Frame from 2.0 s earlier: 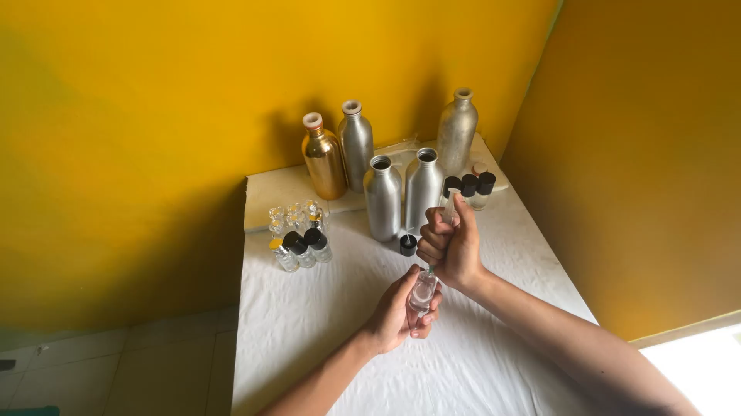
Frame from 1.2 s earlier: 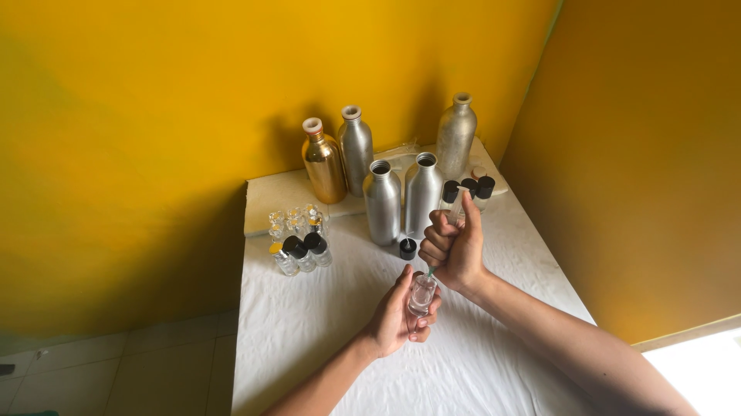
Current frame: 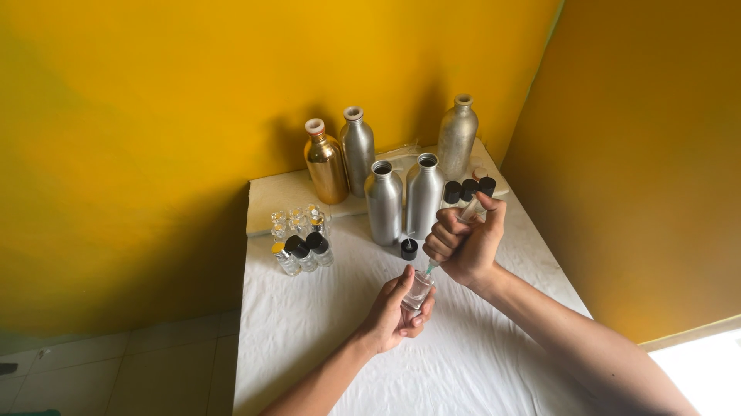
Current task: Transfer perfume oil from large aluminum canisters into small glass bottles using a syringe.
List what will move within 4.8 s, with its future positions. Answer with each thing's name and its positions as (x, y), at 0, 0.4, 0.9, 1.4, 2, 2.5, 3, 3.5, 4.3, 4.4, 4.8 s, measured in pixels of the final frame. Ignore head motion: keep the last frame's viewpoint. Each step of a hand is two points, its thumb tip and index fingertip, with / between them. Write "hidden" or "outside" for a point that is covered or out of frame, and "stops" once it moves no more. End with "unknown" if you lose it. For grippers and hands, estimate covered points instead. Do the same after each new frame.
clear plastic syringe with green needle hub: (454, 230) (454, 232) (455, 233) (441, 232) (450, 230) (452, 228) (454, 226) (459, 222) (450, 244) (450, 244) (410, 251)
left hand: (410, 267)/(430, 291) (406, 264)/(431, 294) (413, 283)/(428, 286) (438, 293)/(422, 272) (439, 294)/(420, 275) (439, 293)/(421, 275) (438, 292)/(420, 274) (420, 278)/(437, 270) (413, 276)/(427, 282) (413, 276)/(428, 283) (408, 271)/(426, 283)
right hand: (484, 196)/(472, 231) (480, 199)/(473, 231) (482, 199)/(476, 228) (458, 206)/(449, 234) (469, 202)/(458, 237) (475, 200)/(463, 238) (479, 199)/(465, 237) (486, 192)/(470, 231) (476, 209)/(466, 245) (475, 209)/(465, 244) (407, 231)/(387, 231)

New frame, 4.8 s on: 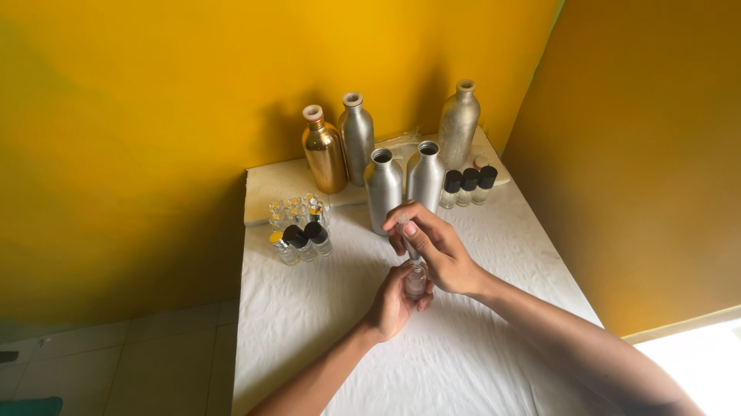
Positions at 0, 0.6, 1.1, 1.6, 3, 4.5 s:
clear plastic syringe with green needle hub: (410, 243) (455, 151) (455, 109) (447, 113) (446, 110) (496, 90)
right hand: (407, 223)/(387, 223) (484, 124)/(473, 134) (473, 84)/(458, 86) (460, 86)/(447, 93) (461, 82)/(448, 88) (483, 96)/(511, 51)

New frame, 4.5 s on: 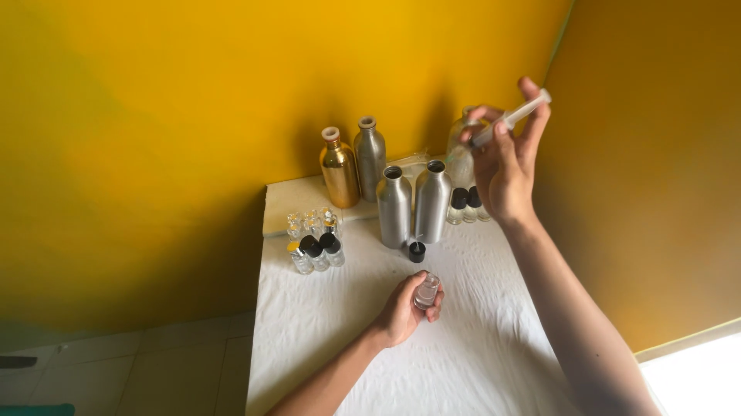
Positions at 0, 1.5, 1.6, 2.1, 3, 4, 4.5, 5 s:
clear plastic syringe with green needle hub: (508, 119) (463, 254) (470, 249) (467, 253) (449, 252) (455, 248) (460, 244) (459, 242)
left hand: (423, 274)/(436, 289) (430, 275)/(442, 292) (429, 276)/(441, 296) (426, 278)/(441, 300) (429, 282)/(447, 299) (426, 280)/(448, 295) (425, 279)/(447, 297) (448, 295)/(446, 305)
right hand: (496, 124)/(522, 85) (496, 222)/(479, 260) (504, 219)/(486, 255) (498, 222)/(486, 254) (463, 225)/(453, 253) (480, 221)/(463, 255) (488, 216)/(470, 254) (499, 209)/(471, 252)

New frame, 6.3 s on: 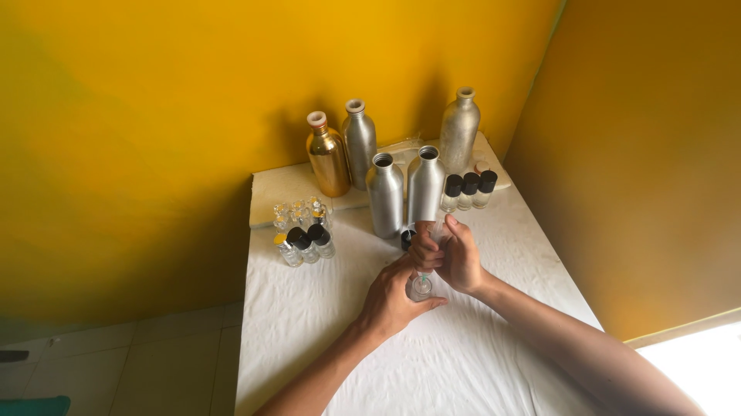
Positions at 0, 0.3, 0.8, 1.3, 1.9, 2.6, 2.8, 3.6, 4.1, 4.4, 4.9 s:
clear plastic syringe with green needle hub: (433, 243) (425, 250) (414, 251) (438, 265) (438, 265) (438, 265) (438, 265) (407, 225) (402, 206) (361, 120) (359, 130)
left hand: (456, 300)/(429, 275) (452, 310)/(426, 271) (440, 288)/(431, 285) (432, 291)/(424, 284) (429, 310)/(424, 283) (440, 301)/(425, 275) (439, 295)/(419, 258) (395, 211)/(413, 208) (388, 170)/(409, 180) (345, 90)/(363, 61) (351, 104)/(374, 104)
right hand: (454, 214)/(439, 247) (433, 243)/(417, 255) (413, 281)/(405, 252) (416, 301)/(417, 280) (412, 301)/(408, 270) (426, 310)/(409, 271) (427, 301)/(413, 267) (412, 301)/(411, 284) (410, 301)/(412, 290) (413, 301)/(416, 294) (410, 295)/(403, 288)

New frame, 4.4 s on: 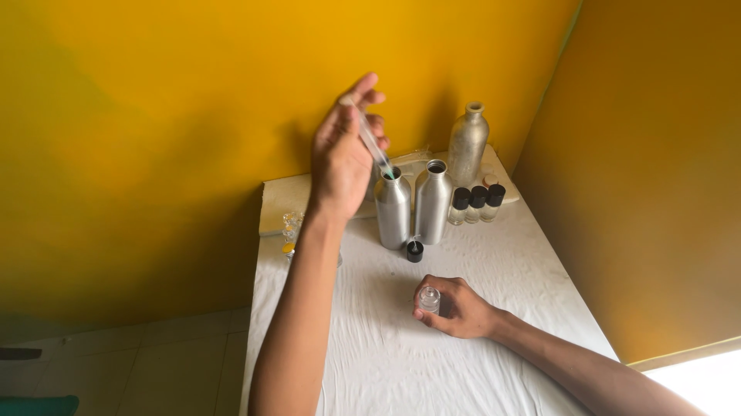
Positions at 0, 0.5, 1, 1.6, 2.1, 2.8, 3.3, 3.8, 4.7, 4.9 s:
small clear glass bottle: (428, 300) (418, 292) (414, 273) (413, 276) (416, 274) (415, 273) (413, 274) (413, 275) (416, 273) (410, 301)
clear plastic syringe with green needle hub: (369, 139) (367, 147) (382, 156) (378, 154) (379, 153) (377, 145) (376, 145) (373, 144) (363, 226) (359, 230)
left hand: (354, 107)/(373, 79) (360, 120)/(382, 120) (375, 130)/(394, 131) (368, 129)/(392, 134) (376, 124)/(397, 134) (371, 116)/(391, 123) (369, 113)/(392, 116) (362, 112)/(390, 116) (331, 184)/(355, 231) (330, 196)/(347, 237)
right hand: (418, 316)/(422, 309) (415, 310)/(409, 303) (425, 236)/(410, 279) (416, 242)/(410, 285) (417, 239)/(407, 274) (413, 239)/(407, 275) (412, 239)/(405, 276) (410, 239)/(403, 276) (416, 243)/(411, 280) (404, 269)/(407, 308)

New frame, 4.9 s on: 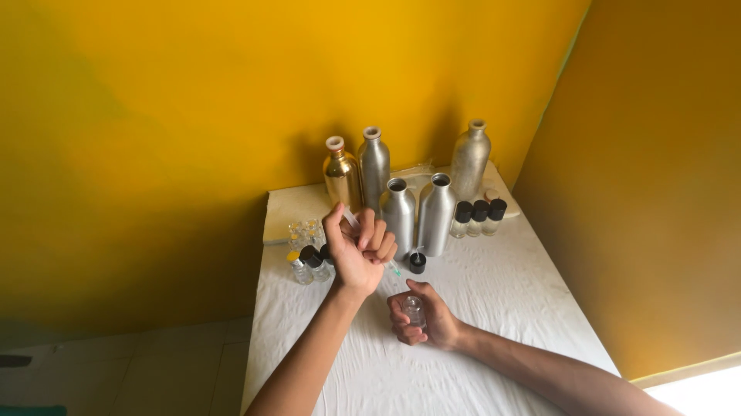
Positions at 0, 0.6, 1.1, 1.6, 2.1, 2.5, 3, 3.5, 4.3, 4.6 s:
clear plastic syringe with green needle hub: (368, 238) (387, 251) (398, 261) (398, 259) (407, 252) (410, 253) (411, 252) (402, 246) (385, 243) (382, 244)
left hand: (340, 205)/(356, 246) (367, 212)/(375, 248) (385, 222)/(393, 234) (389, 226)/(392, 232) (399, 230)/(406, 233) (410, 220)/(424, 228) (400, 214)/(418, 221) (394, 207)/(411, 213) (368, 207)/(386, 235) (368, 206)/(384, 233)
right hand: (409, 280)/(411, 319) (414, 283)/(412, 314) (416, 285)/(412, 314) (417, 285)/(413, 314) (420, 281)/(414, 308) (418, 278)/(413, 311) (417, 278)/(412, 315) (415, 277)/(403, 310) (418, 276)/(392, 294) (416, 273)/(390, 300)

